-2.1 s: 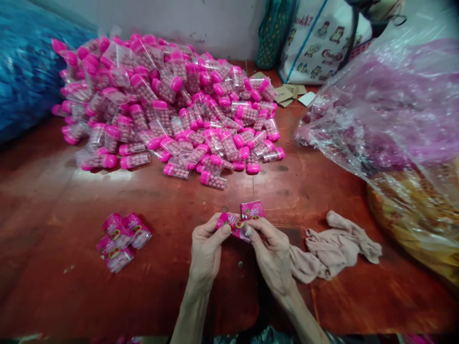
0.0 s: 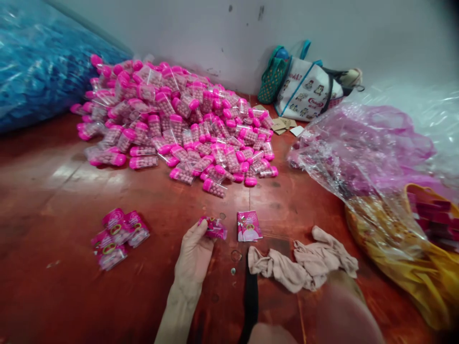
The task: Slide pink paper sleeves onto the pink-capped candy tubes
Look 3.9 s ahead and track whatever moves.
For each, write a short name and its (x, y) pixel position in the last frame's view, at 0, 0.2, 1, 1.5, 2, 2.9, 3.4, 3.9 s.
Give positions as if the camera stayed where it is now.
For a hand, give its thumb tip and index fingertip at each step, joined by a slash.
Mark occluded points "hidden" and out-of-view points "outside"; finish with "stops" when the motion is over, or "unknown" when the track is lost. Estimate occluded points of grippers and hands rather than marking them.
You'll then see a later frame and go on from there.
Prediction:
pink printed sleeve: (214, 228) (208, 225) (189, 215) (196, 222) (202, 226) (215, 201) (223, 199) (225, 207)
pink-capped candy tube: (214, 188) (214, 188) (216, 199) (232, 223) (236, 239) (236, 230) (239, 231) (241, 230)

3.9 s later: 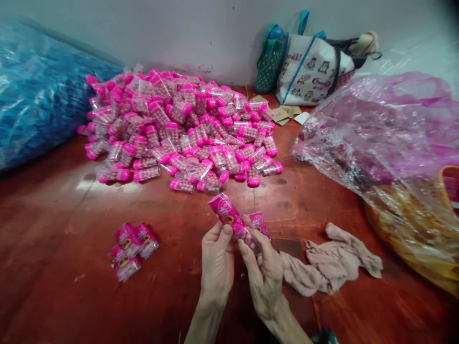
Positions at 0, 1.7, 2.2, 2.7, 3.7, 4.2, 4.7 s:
pink printed sleeve: (227, 213) (161, 245) (162, 249) stops
pink-capped candy tube: (245, 236) (161, 245) (162, 249) stops
heap of pink-capped candy tubes: (209, 151) (209, 151) (201, 154) (198, 160) (228, 197) (233, 194) (222, 181)
left hand: (234, 225)/(236, 222) (162, 257)/(157, 243) (141, 160)/(134, 152) unknown
right hand: (243, 245)/(243, 233) (260, 266)/(247, 240) (263, 142)/(266, 142) (241, 137)/(248, 128) (246, 167)/(248, 154) (267, 184)/(272, 169) (256, 175)/(261, 163)

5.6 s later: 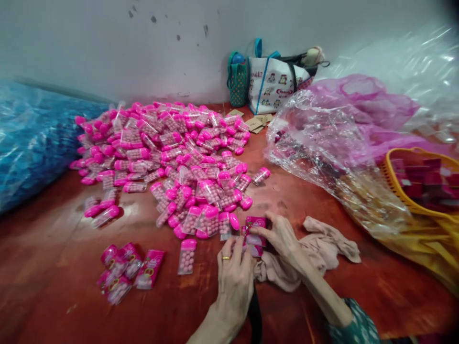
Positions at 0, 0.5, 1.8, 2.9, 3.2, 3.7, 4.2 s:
pink printed sleeve: (255, 232) (252, 237) (275, 243) (252, 244) (248, 244) (249, 249) (245, 244)
stack of pink sleeves: (255, 238) (252, 240) (250, 230) stops
left hand: (250, 259)/(252, 250) (249, 261)/(252, 250) (263, 233)/(276, 244) (256, 238)/(256, 237) (254, 237)/(253, 238) (254, 242)/(253, 244) (250, 246)/(247, 240)

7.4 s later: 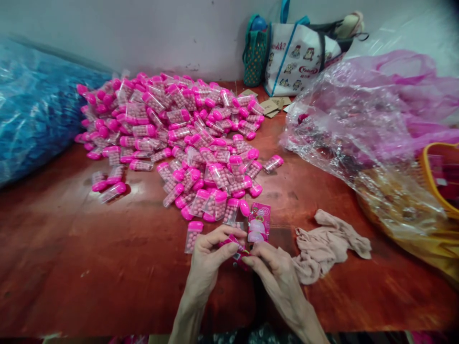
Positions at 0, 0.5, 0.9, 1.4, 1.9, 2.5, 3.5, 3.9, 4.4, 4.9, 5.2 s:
pink printed sleeve: (235, 250) (223, 243) (213, 236) (205, 232) (206, 225) (209, 222) (213, 223) (216, 223) (215, 218) (212, 214) (210, 214)
pink-capped candy tube: (235, 237) (235, 237) (235, 237) (225, 242) (235, 239) (238, 241) (240, 241) (238, 242) (238, 237) (235, 236) (232, 237)
left hand: (239, 242)/(242, 248) (217, 226)/(216, 226) (206, 222)/(204, 222) (196, 219)/(196, 220) (197, 211)/(196, 210) (201, 213)/(198, 214) (216, 220)/(221, 214) (216, 218)/(221, 211) (223, 219)/(213, 207) (225, 216)/(231, 215) (220, 225)/(236, 224)
right hand: (244, 256)/(247, 270) (252, 229)/(258, 224) (248, 233)/(242, 229) (242, 250)/(233, 239) (245, 244)/(235, 255) (245, 248)/(238, 261) (247, 241)/(242, 260) (244, 243)/(239, 259) (245, 244)/(237, 242) (244, 248)/(238, 236) (243, 249)/(235, 239)

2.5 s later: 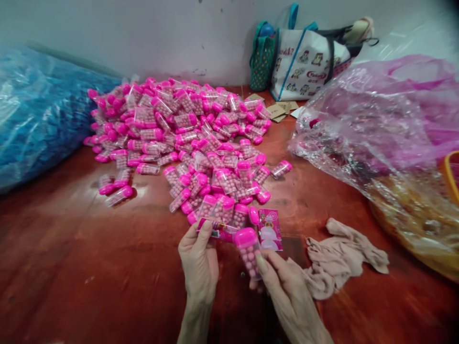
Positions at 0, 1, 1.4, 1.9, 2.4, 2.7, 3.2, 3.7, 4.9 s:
pink printed sleeve: (219, 230) (223, 232) (225, 231) (224, 226) (221, 222) (221, 223) (226, 218) (238, 232) (249, 226)
pink-capped candy tube: (250, 252) (251, 250) (249, 250) (248, 243) (246, 242) (244, 242) (245, 242) (256, 249) (254, 242)
left hand: (211, 221)/(207, 222) (226, 228)/(230, 222) (225, 226)/(230, 219) (233, 227)/(222, 214) (235, 225)/(242, 223) (233, 235)/(247, 233) (240, 229)/(249, 237) (252, 244)/(267, 242) (254, 246)/(267, 240)
right hand: (257, 260)/(249, 273) (259, 252)/(253, 272) (255, 254)/(250, 271) (256, 255)/(248, 252) (255, 259)/(248, 245) (255, 261)/(246, 249) (252, 257)/(242, 249) (260, 270)/(255, 244) (264, 264)/(256, 241)

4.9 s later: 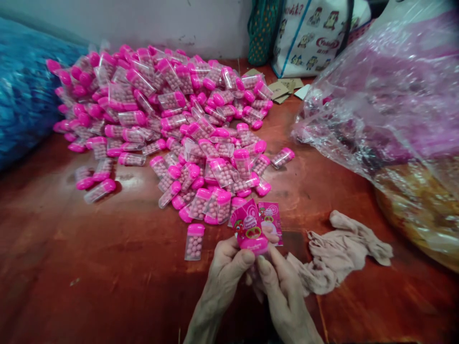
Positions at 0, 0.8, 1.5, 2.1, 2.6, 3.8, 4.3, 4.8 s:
pink printed sleeve: (247, 225) (247, 213) (277, 231) (286, 246) (288, 238) (310, 235) (310, 229) (288, 227)
pink-capped candy tube: (255, 256) (248, 243) (266, 269) (273, 274) (276, 272) (290, 260) (287, 258) (276, 257)
left hand: (254, 250)/(268, 240) (247, 236)/(258, 231) (272, 261)/(271, 268) (288, 284)/(284, 282) (292, 288)/(292, 276) (297, 274)/(295, 274) (294, 270)/(286, 281) (284, 264)/(282, 274)
right hand: (265, 268)/(255, 241) (270, 255)/(255, 240) (272, 260)/(264, 255) (263, 263)/(257, 257) unknown

